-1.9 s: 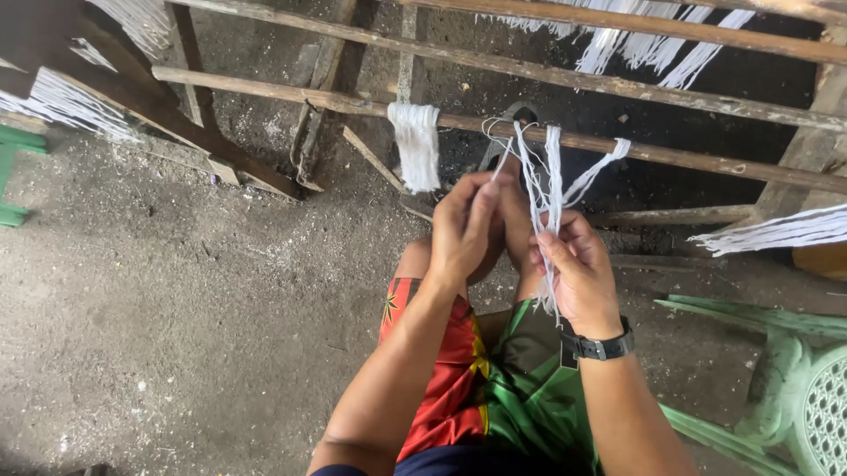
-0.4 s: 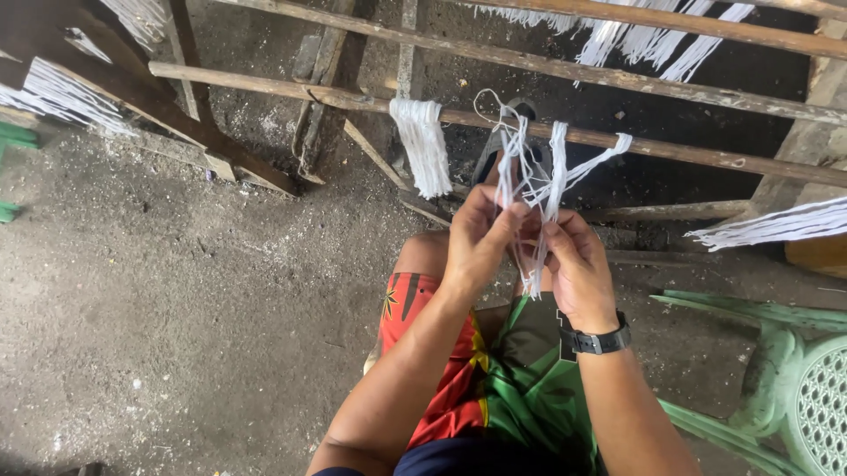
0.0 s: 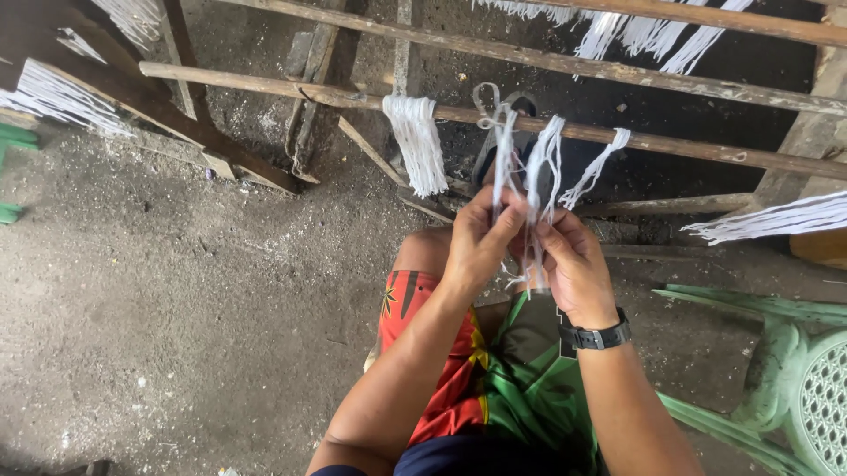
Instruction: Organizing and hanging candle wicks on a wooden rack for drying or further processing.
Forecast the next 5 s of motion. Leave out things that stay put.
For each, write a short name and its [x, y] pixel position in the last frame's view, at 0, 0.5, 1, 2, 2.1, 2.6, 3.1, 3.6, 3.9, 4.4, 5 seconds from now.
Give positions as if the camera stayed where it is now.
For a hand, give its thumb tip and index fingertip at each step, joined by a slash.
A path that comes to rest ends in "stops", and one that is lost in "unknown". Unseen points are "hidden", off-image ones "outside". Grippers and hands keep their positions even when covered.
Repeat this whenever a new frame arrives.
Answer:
thin bunch of white wick strands: [503, 165] [488, 158] [480, 172] [481, 209] [481, 214] [489, 217] [508, 223] [514, 215] [514, 216] [510, 212] [506, 197]
left hand: [523, 207]/[522, 209] [498, 192]/[500, 196] [470, 231]/[482, 230] [464, 298]/[477, 300] [463, 301]/[473, 303] [473, 319]/[481, 321] [463, 262]/[461, 243] [482, 184]/[462, 147] [505, 173]/[520, 162] [473, 241]/[485, 235] [487, 275]/[488, 270]
right hand: [539, 223]/[536, 226] [543, 221]/[539, 213] [571, 234]/[582, 213] [473, 273]/[460, 262] [478, 276]/[464, 262] [487, 286]/[481, 274] [503, 282]/[503, 265] [519, 278]/[511, 266] [518, 282]/[512, 271] [512, 275]/[507, 258] [491, 281]/[500, 258]

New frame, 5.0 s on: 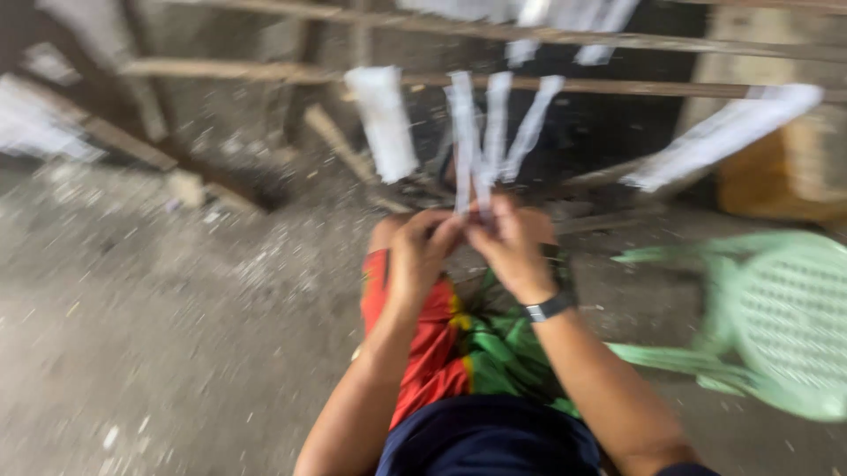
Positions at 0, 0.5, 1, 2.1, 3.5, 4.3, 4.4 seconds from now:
thin bunch of white wick strands: [467, 148] [461, 149] [447, 155] [447, 139] [463, 156] [464, 163] [465, 163]
left hand: [460, 219]/[461, 217] [454, 216]/[457, 215] [456, 225]/[457, 226] [428, 202]/[431, 203] [432, 217]/[449, 224] [453, 249]/[457, 241] [454, 251]/[458, 243]
right hand: [465, 225]/[470, 206] [473, 229]/[478, 208] [463, 220]/[464, 209] [527, 205]/[509, 206] [469, 217]/[467, 221] [476, 235]/[468, 237] [476, 239]/[467, 240]

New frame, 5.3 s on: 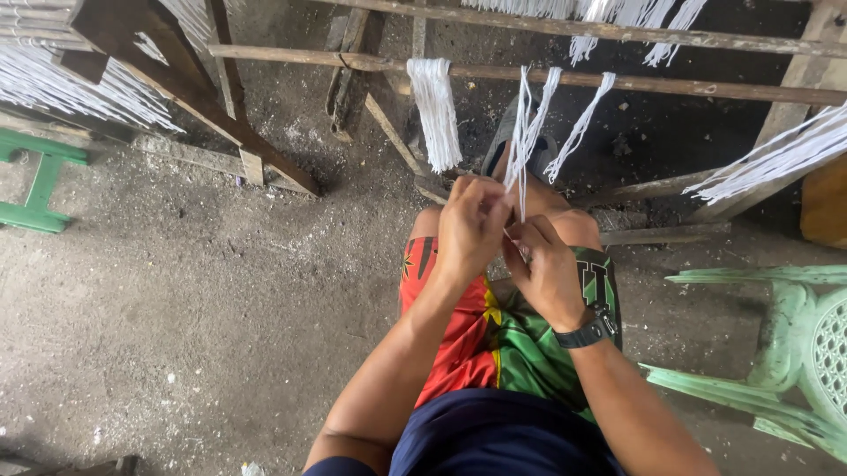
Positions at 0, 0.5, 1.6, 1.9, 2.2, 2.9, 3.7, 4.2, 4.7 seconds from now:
left hand: [511, 200]/[503, 196] [420, 174]/[435, 174] [515, 215]/[513, 222] [515, 220]/[513, 221] [482, 220]/[486, 223] [490, 239]/[505, 252] [499, 249]/[499, 261] [473, 191]/[480, 181] [514, 226]/[507, 184]
right hand: [504, 242]/[509, 241] [529, 234]/[516, 241] [542, 231]/[540, 233] [510, 231]/[515, 220] [517, 226]/[517, 218] [482, 214]/[479, 211] [497, 218]/[490, 216] [492, 220]/[484, 220] [531, 192]/[501, 179]

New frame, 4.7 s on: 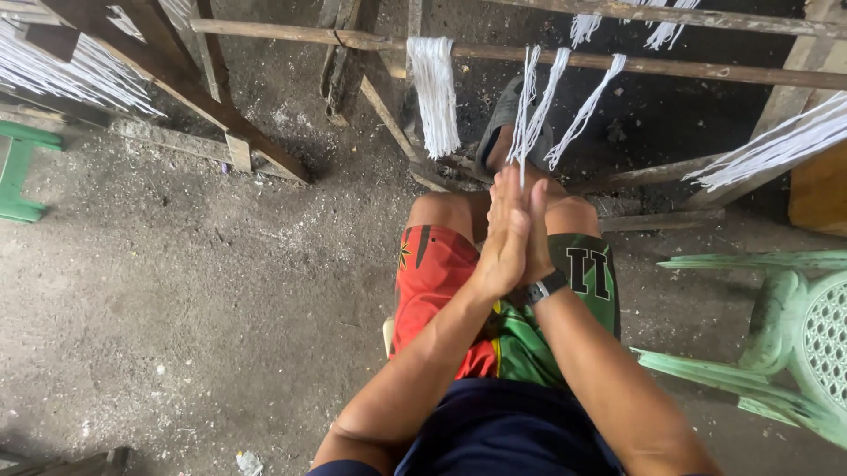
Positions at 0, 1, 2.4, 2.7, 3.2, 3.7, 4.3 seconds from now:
thin bunch of white wick strands: [524, 126] [534, 96] [522, 140] [551, 132] [578, 115] [549, 166] [536, 162]
single folded white wick: hidden [505, 119] [511, 114] [505, 112] [490, 101] [502, 137] [502, 137]
left hand: [521, 212]/[513, 169] [478, 186]/[476, 190] [512, 191]/[507, 191] [477, 182]/[486, 187] [432, 168]/[447, 170] [491, 240]/[499, 248] [525, 222]/[530, 217]
right hand: [540, 176]/[506, 164] [517, 119]/[527, 118] [528, 158]/[518, 157] [546, 155]/[537, 156] [588, 141]/[576, 147] [551, 216]/[536, 211] [533, 234]/[527, 241]

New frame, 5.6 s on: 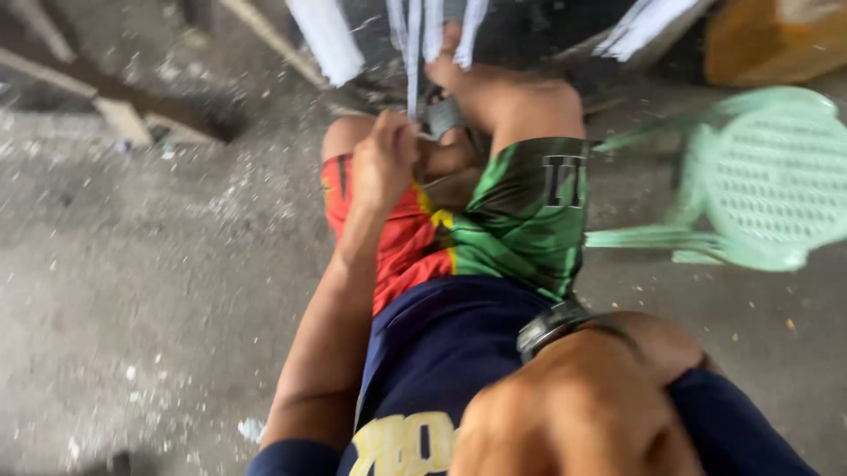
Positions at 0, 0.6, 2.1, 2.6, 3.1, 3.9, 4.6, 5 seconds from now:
thin bunch of white wick strands: [413, 73] [417, 96] [431, 108] [435, 102] [451, 52] [433, 71] [417, 47] [425, 60]
left hand: [410, 130]/[409, 130] [423, 122]/[416, 135] [433, 172]/[437, 177] [423, 174]/[429, 182] [305, 132]/[317, 140] [448, 178]/[453, 186] [418, 113]/[426, 111] [428, 132]/[439, 135]
right hand: [733, 448]/outside [641, 258]/[642, 259] [432, 141]/[432, 140] [445, 149]/[444, 157] [492, 107]/[494, 113] [428, 149]/[435, 148] [445, 129]/[434, 130] [414, 110]/[418, 113]

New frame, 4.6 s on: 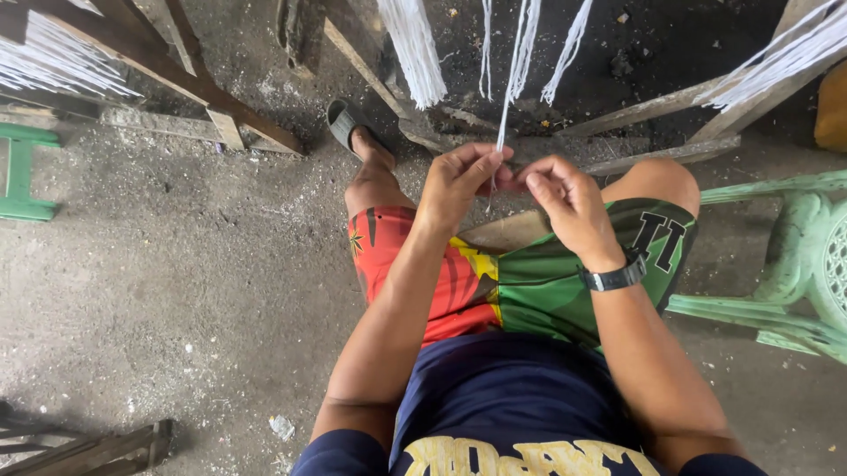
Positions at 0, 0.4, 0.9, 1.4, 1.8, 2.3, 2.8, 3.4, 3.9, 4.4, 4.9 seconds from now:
thin bunch of white wick strands: [508, 93] [515, 106] [521, 105] [517, 103] [517, 101] [512, 104] [511, 105] [513, 110] [516, 105] [513, 95] [514, 86]
left hand: [499, 155]/[507, 153] [507, 174]/[516, 177] [501, 213]/[501, 216] [493, 216]/[496, 214] [505, 191]/[505, 196] [502, 190]/[500, 200] [500, 198]/[496, 204] [508, 207]/[511, 219] [483, 187]/[490, 190] [498, 176]/[507, 185] [509, 150]/[500, 149]
right hand: [525, 174]/[512, 173] [497, 153]/[500, 156] [505, 144]/[507, 152] [503, 153]/[506, 157] [502, 159]/[504, 161] [501, 164]/[500, 163] [495, 165]/[496, 166] [499, 166]/[498, 170] [504, 188]/[505, 193] [506, 162]/[492, 159] [494, 168]/[513, 171]

